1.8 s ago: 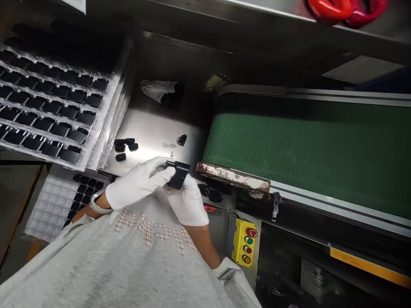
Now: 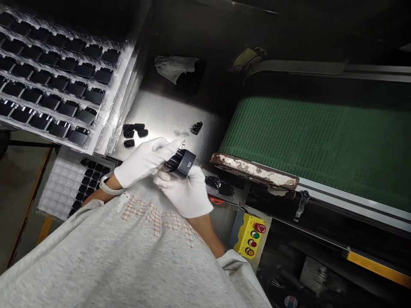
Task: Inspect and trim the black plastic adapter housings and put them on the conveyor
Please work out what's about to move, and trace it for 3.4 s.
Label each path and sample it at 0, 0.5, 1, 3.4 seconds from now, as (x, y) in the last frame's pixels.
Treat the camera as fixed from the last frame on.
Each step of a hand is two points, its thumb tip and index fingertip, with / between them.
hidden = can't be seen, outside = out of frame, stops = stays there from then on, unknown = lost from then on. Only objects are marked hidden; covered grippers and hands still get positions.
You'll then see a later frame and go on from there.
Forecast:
black plastic adapter housing: (183, 163) (181, 163) (175, 159) hidden
left hand: (185, 140)/(168, 155) (175, 144)/(173, 158) (175, 153)/(177, 153) unknown
right hand: (180, 164)/(175, 164) (177, 159)/(173, 161) (172, 166)/(174, 160) (141, 178)/(140, 177)

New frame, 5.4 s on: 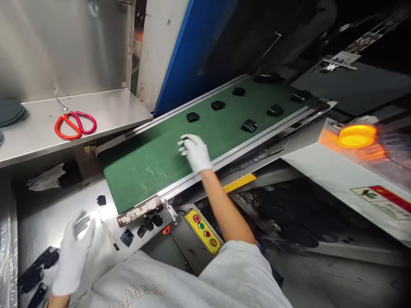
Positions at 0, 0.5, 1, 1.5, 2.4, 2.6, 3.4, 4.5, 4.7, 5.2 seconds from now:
black plastic adapter housing: (184, 140) (116, 196) (104, 212) (86, 245) (65, 286) (66, 288) (68, 292) (68, 280) (58, 295) outside
black plastic adapter housing: (193, 116) (193, 116) (170, 138) (136, 172) (74, 307) outside (73, 307) (83, 282) (81, 294) (81, 300)
left hand: (95, 217)/(85, 203) (126, 195)/(118, 188) (119, 214)/(106, 199) (104, 243)/(91, 239) (87, 286)/(60, 252) (87, 292)/(61, 250) (42, 285)/(65, 252) (47, 270)/(69, 266) (72, 294)/(60, 284) (80, 302)/(60, 276)
right hand: (185, 142)/(178, 142) (146, 167)/(143, 167) unknown

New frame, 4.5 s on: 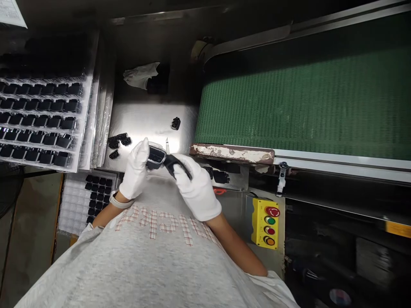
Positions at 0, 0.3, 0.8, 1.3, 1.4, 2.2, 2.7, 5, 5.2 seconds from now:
black plastic adapter housing: (155, 157) (150, 160) (153, 170) (152, 169) (149, 167) (124, 162) (125, 147) hidden (146, 140)
black plastic adapter housing: (176, 166) (176, 173) (183, 177) (177, 173) (175, 172) (143, 150) hidden hidden hidden
round gray sanding disc: outside outside outside outside outside outside outside (156, 121) (154, 129)
left hand: (145, 138)/(156, 149) (162, 167)/(151, 155) (165, 178)/(160, 147) (168, 179)/(158, 144) (168, 180)/(157, 143) (122, 165)/(121, 149) (123, 139)/(127, 128) unknown
right hand: (172, 164)/(168, 160) (174, 175)/(173, 156) (179, 176)/(182, 160) unknown

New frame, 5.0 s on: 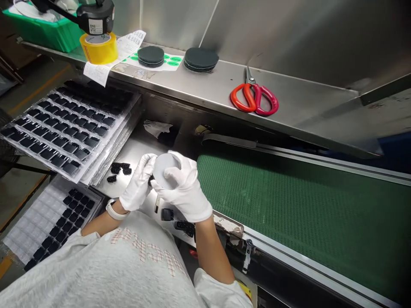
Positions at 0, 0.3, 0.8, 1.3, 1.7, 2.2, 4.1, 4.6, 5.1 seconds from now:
black plastic adapter housing: hidden (153, 180) (151, 180) (150, 181) (155, 185) (162, 184) (163, 192) (156, 187) (158, 189)
round gray sanding disc: (166, 170) (164, 175) (154, 191) (158, 189) (173, 184) (165, 197) (180, 203) (167, 201) (164, 204)
right hand: (152, 180)/(166, 178) (167, 180)/(165, 166) (151, 191)/(151, 178) (158, 192)/(153, 185) (171, 188)/(166, 182) (165, 199)/(162, 194) (183, 194)/(180, 195) (161, 207)/(160, 200) (161, 205)/(161, 204)

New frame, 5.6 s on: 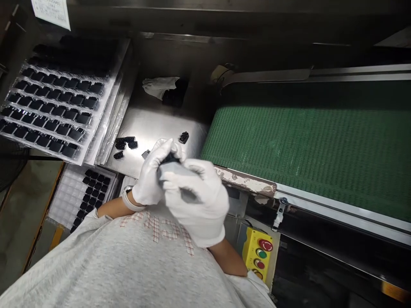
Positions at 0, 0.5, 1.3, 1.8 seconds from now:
black plastic adapter housing: (168, 162) (170, 171) (175, 161) (171, 168)
round gray sanding disc: (176, 173) (194, 165) (198, 165) (189, 167)
left hand: (170, 141)/(173, 155) (176, 146)/(184, 141) (178, 138)/(188, 132) (182, 136)/(174, 150)
right hand: (172, 177)/(169, 176) (183, 174)/(179, 174) (197, 166)/(192, 167) (187, 169)/(184, 173)

